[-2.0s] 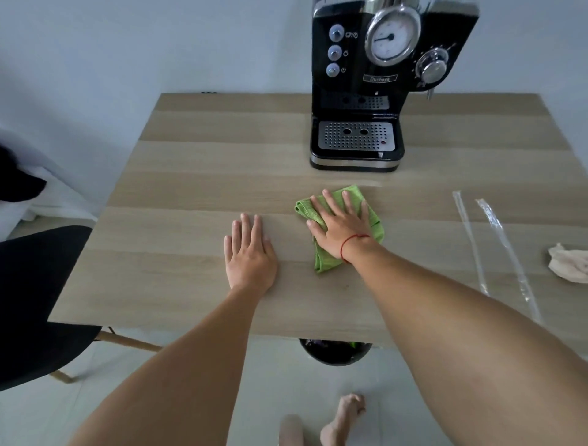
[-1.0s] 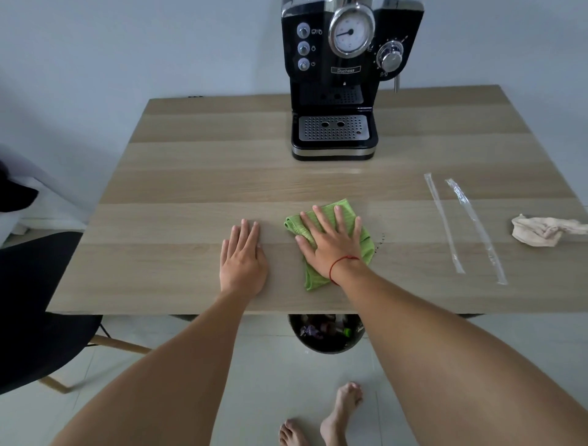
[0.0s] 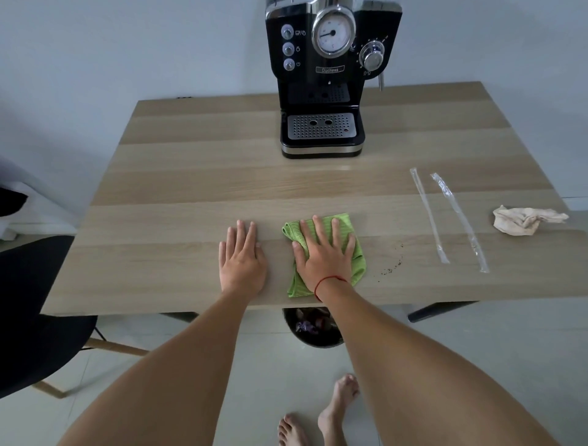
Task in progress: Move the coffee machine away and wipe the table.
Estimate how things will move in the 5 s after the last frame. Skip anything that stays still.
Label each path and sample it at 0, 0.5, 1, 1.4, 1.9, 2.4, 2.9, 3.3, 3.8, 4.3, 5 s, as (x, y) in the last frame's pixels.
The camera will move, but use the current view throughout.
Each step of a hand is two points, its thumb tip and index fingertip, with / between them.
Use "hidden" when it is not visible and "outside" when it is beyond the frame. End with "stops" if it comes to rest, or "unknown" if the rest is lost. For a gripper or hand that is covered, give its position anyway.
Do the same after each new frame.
green cloth: (323, 253) (338, 246) (347, 240) (345, 253) (319, 248) (339, 299) (319, 310) (390, 222) (338, 270) (374, 276) (336, 288)
left hand: (255, 242)/(249, 219) (266, 248)/(259, 224) (278, 254)/(270, 230) (289, 257)/(280, 232) (268, 271)/(254, 246) (274, 275)/(262, 249) (274, 275)/(263, 249) (305, 264)/(293, 237) (299, 270)/(294, 238) (302, 267)/(295, 239) (280, 268)/(270, 242)
right hand: (295, 241)/(303, 218) (317, 246)/(329, 220) (346, 245)/(338, 232) (355, 257)/(327, 235) (340, 251)/(308, 226) (353, 285)/(330, 296) (330, 295)/(305, 295) (399, 226)/(383, 208) (352, 263)/(335, 249) (384, 285)/(368, 272) (343, 286)/(316, 285)

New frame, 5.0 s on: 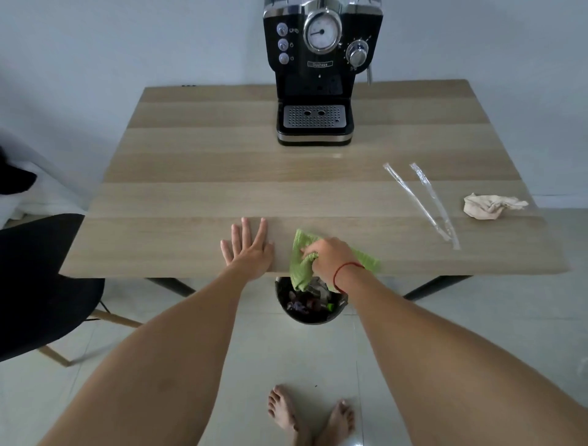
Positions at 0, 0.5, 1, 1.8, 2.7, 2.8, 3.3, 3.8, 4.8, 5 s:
green cloth: (319, 258) (314, 261) (321, 244) (318, 267) (324, 230) (343, 210) (295, 230) (327, 181) (238, 191) (216, 215)
left hand: (270, 241)/(263, 218) (271, 240)/(264, 218) (270, 246)/(264, 223) (266, 246)/(263, 222) (262, 219)/(254, 201) (263, 220)/(255, 201) (245, 215)/(246, 204) (239, 207)/(225, 190) (166, 215)/(163, 203) (145, 220)/(135, 208)
right hand: (325, 257)/(302, 256) (324, 260)/(303, 255) (335, 239)/(313, 226) (314, 249)/(300, 252) (324, 215)/(312, 212) (353, 199)/(339, 191) (278, 240)/(264, 226) (308, 187)/(300, 169) (222, 199)/(208, 184) (199, 226)/(182, 221)

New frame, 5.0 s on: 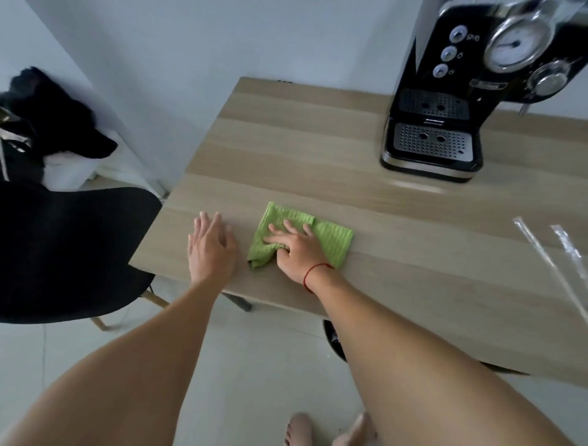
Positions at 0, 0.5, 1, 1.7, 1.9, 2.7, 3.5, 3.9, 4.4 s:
green cloth: (301, 238) (301, 210) (286, 267) (425, 283) (342, 257) (286, 250) (354, 220) (352, 193) (433, 227)
left hand: (225, 227)/(216, 210) (198, 236)/(186, 217) (225, 245)/(203, 223) (260, 264)/(256, 242) (206, 251)/(193, 229) (158, 250)/(162, 242) (265, 203)/(255, 186) (285, 205)/(274, 185) (340, 212)/(329, 189)
right hand: (281, 247)/(263, 236) (277, 215)/(266, 197) (264, 283)/(240, 265) (414, 291)/(398, 256) (321, 260)/(309, 231) (261, 264)/(243, 244) (329, 226)/(319, 206) (328, 194)/(322, 174) (418, 227)/(400, 210)

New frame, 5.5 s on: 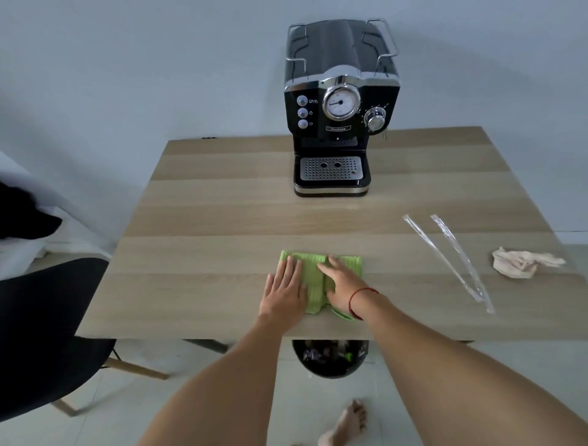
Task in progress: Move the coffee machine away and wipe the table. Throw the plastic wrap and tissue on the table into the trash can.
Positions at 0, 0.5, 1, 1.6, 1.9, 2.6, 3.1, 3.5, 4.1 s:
green cloth: (320, 282) (322, 296) (317, 296) stops
clear plastic wrapper strip: (444, 258) (444, 258) (434, 260) (418, 281) (402, 356) (322, 363) hidden hidden hidden
clear plastic wrapper strip: (465, 261) (465, 261) (457, 264) (454, 285) (418, 353) (345, 361) hidden hidden hidden
left hand: (302, 282)/(298, 258) (329, 263)/(317, 241) (446, 255)/(423, 256) (429, 283)/(417, 281) (402, 379)/(393, 385) (323, 358)/(315, 360) (339, 349)/(334, 356) (425, 321)/(406, 314) (430, 285)/(408, 253)
right hand: (332, 290)/(318, 259) (373, 271)/(365, 241) (479, 261)/(470, 259) (467, 295)/(463, 291) (421, 380)/(417, 369) (344, 354)/(348, 349) (363, 351)/(363, 346) (456, 339)/(454, 333) (507, 278)/(500, 257)

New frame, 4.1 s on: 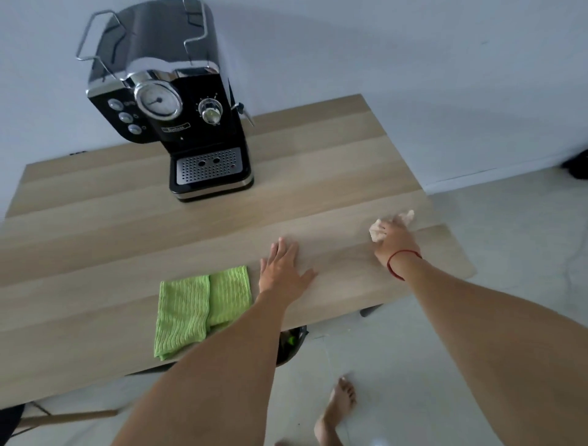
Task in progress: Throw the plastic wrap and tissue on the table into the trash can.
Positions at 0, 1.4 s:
crumpled tissue: (388, 226) (262, 365)
left hand: (314, 267)/(295, 239) (260, 361)/(255, 362)
right hand: (383, 243)/(378, 223) (267, 286)/(266, 263)

